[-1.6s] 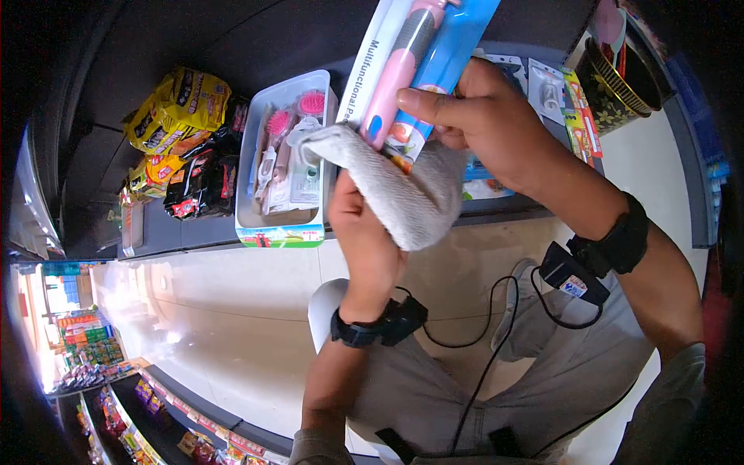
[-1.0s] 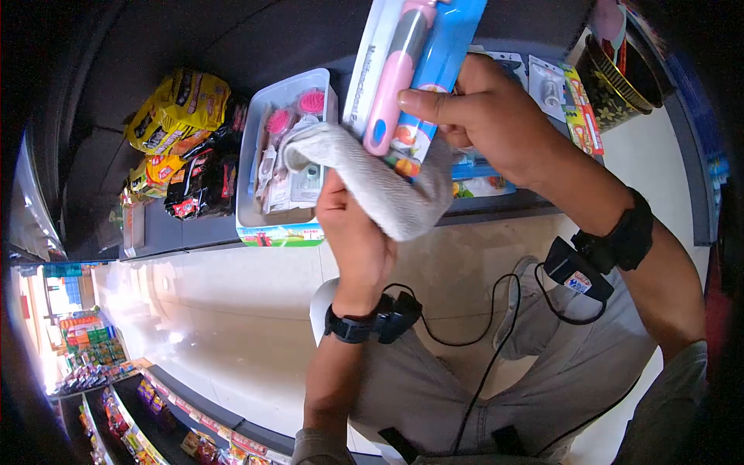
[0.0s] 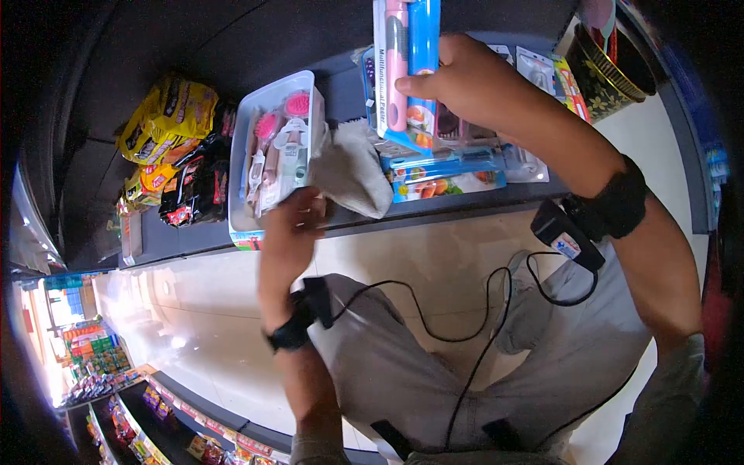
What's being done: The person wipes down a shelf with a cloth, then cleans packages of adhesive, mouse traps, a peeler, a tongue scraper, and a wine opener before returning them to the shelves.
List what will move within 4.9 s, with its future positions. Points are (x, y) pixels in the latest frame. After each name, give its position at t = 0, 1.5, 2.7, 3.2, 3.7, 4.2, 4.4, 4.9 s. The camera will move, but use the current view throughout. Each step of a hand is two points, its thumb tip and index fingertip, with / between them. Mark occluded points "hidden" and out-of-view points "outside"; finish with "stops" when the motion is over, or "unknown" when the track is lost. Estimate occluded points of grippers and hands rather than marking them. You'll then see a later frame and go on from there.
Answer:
pink peeler in blue package: (407, 64) (350, 61) (408, 61) (520, 45) (644, 91) (609, 93) (569, 113) (517, 145)
light gray cleaning cloth: (352, 171) (352, 171) (352, 171) (352, 171) (363, 159) (496, 241) (564, 299) (511, 242)
left hand: (319, 209)/(322, 198) (409, 397)/(352, 378) (405, 388)/(355, 364) (379, 216)/(367, 168) (360, 196)/(371, 169) (481, 197)/(482, 199) (557, 203)/(558, 214) (516, 197)/(509, 209)
right hand: (397, 89)/(408, 85) (349, 109)/(359, 99) (404, 104)/(423, 96) (555, 107)/(561, 91) (655, 133)/(665, 128) (632, 143)/(636, 133) (602, 174)/(599, 158) (584, 160)/(601, 157)

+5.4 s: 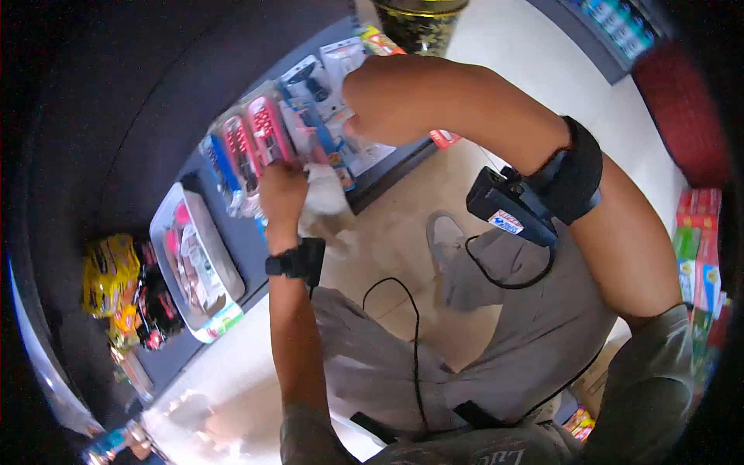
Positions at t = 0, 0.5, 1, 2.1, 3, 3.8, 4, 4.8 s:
pink peeler in blue package: (312, 134) (321, 149) stops
light gray cleaning cloth: (325, 203) (424, 175) (446, 162) hidden (416, 172) (418, 179) (421, 180) (424, 176)
left hand: (298, 164)/(294, 167) (380, 174)/(363, 147) (402, 171)/(383, 133) unknown
right hand: (357, 136)/(383, 120) (398, 184)/(420, 137) (438, 149)/(433, 119) unknown

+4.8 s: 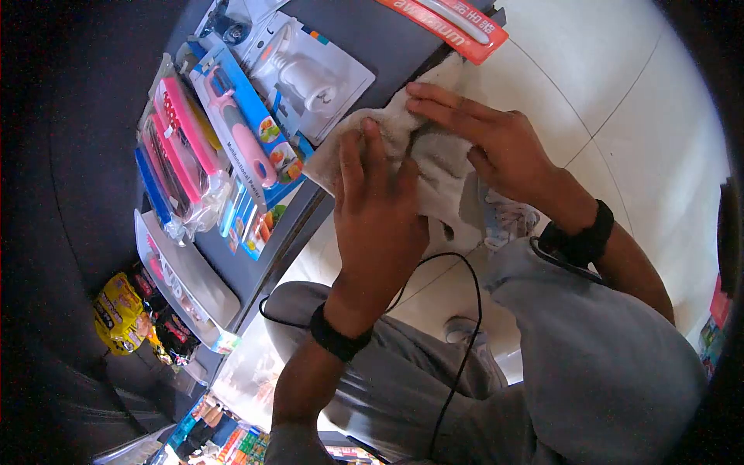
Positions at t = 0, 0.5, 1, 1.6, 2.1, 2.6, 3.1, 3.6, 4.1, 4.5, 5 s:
light gray cleaning cloth: (416, 157) (414, 156) (414, 141) (424, 147) (430, 141) (416, 72) (425, 70) (419, 77) (333, 43) stops
red Fawnmum tongue scraper package: (442, 16) (442, 16) (442, 16) outside outside outside outside outside outside outside outside
left hand: (401, 201)/(402, 167) (389, 213)/(387, 180) (381, 208)/(371, 156) (368, 168)/(352, 143) (343, 163)/(352, 129) outside outside outside outside outside outside
right hand: (476, 142)/(417, 100) (490, 141)/(429, 104) (511, 71)/(500, 79) (486, 74)/(476, 87) outside outside outside outside outside outside outside

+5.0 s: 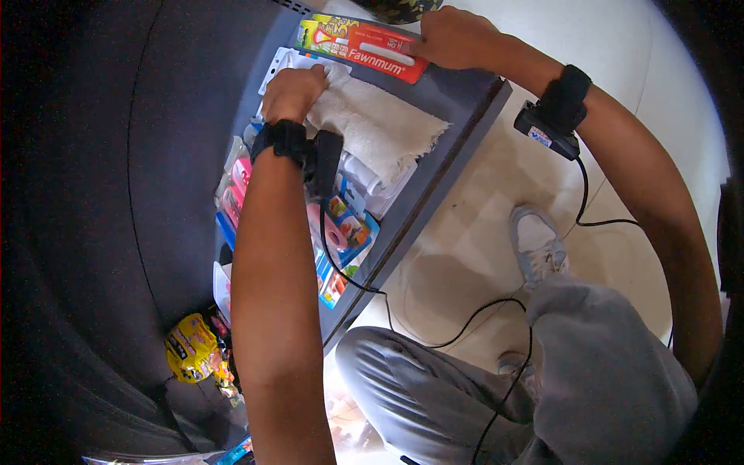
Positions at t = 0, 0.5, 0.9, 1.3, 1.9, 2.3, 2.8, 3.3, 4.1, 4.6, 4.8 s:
light gray cleaning cloth: (375, 126) (377, 129) (414, 158) (448, 226) (446, 153) (446, 121) (453, 122) (455, 144) (479, 70) (387, 129) (385, 132)
red Fawnmum tongue scraper package: (365, 46) (367, 49) (376, 70) stops
packaged white wine opener: (372, 180) (372, 180) (372, 180) (372, 180) (372, 180) (372, 180) (372, 180) (359, 158) (302, 232) (366, 234) (357, 223)
packaged white wine opener: (300, 63) (301, 68) (306, 83) stops
left hand: (318, 75)/(298, 81) (320, 75)/(297, 87) (356, 86)/(329, 118) (415, 237)/(410, 204) (409, 233)/(427, 198) (466, 197)/(450, 136) (494, 193)/(458, 136) (360, 168)/(334, 184) (244, 257)/(328, 198) (308, 264)/(344, 225) (321, 252)/(350, 215)
right hand: (408, 45)/(437, 42) (414, 43)/(440, 47) (459, 63)/(451, 56) (480, 231)/(451, 192) (520, 152)/(512, 134) (494, 171)/(457, 134) (523, 175)/(476, 143) (528, 166)/(483, 143) (557, 36)/(545, 20) (414, 198)/(415, 170) (418, 199)/(412, 167)

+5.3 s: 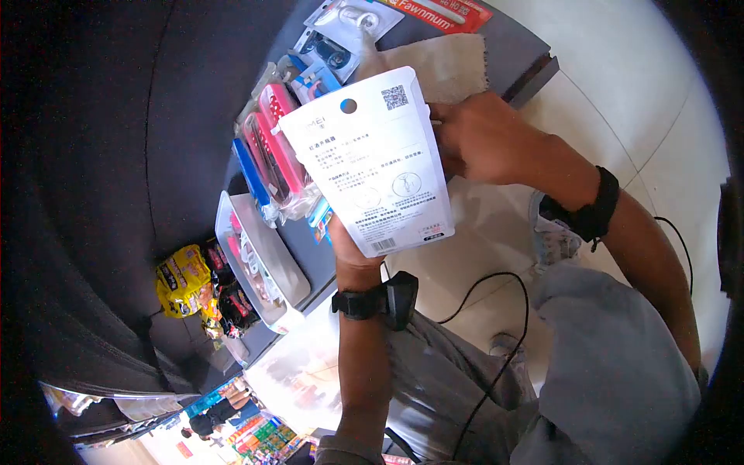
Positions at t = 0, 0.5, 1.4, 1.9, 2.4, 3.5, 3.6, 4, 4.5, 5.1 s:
light gray cleaning cloth: (432, 66) (417, 54) (417, 54) (417, 54) (417, 54) (475, 42) (516, 66) (452, 91) (469, 71) (450, 82)
packaged white wine opener: (374, 163) (402, 164) (457, 156) (431, 152) (417, 138) (386, 176) (398, 175) (441, 216) (427, 182) (437, 197)
left hand: (328, 193)/(361, 161) (335, 173)/(402, 131) (492, 175)/(451, 149) (423, 163)/(397, 152) (389, 158)/(368, 129) (296, 208)/(412, 125) (303, 199)/(427, 127) (370, 189)/(430, 140) (323, 203)/(404, 134) (325, 211)/(410, 144)
right hand: (450, 151)/(438, 129) (460, 111)/(460, 115) (470, 151)/(481, 145) (490, 118)/(483, 118) (444, 142)/(445, 129) (501, 41)/(486, 25) (490, 40)/(477, 11) (438, 185)/(407, 127) (472, 148)/(437, 106) (472, 165)/(438, 121)

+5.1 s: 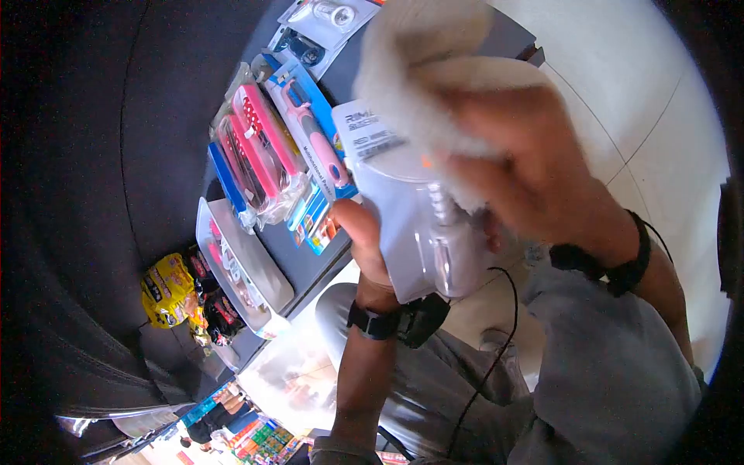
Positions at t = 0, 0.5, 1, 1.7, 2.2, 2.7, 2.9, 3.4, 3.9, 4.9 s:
light gray cleaning cloth: (430, 76) (384, 134) (389, 157) (414, 149) (421, 150) (404, 184) (490, 144) (486, 147) (476, 154) (367, 162)
packaged white wine opener: (418, 200) (430, 258) (417, 271) (347, 132) (360, 137) (297, 162) (318, 171) (348, 179) (343, 146) (297, 192)
left hand: (300, 220)/(387, 143) (362, 206)/(407, 155) (335, 171)/(383, 132) (353, 181)/(406, 138) (345, 191)/(401, 142) (227, 211)/(282, 111) (211, 200)/(290, 94) (255, 169)/(319, 101) (294, 162)/(315, 127) (218, 205)/(256, 140)
right hand: (456, 166)/(416, 119) (486, 198)/(453, 176) (454, 216)/(415, 180) (470, 218)/(436, 181) (456, 222)/(443, 183) (448, 240)/(447, 211) (496, 129)/(495, 114) (472, 163)/(479, 121) (452, 159)/(455, 157) (443, 215)/(405, 178)

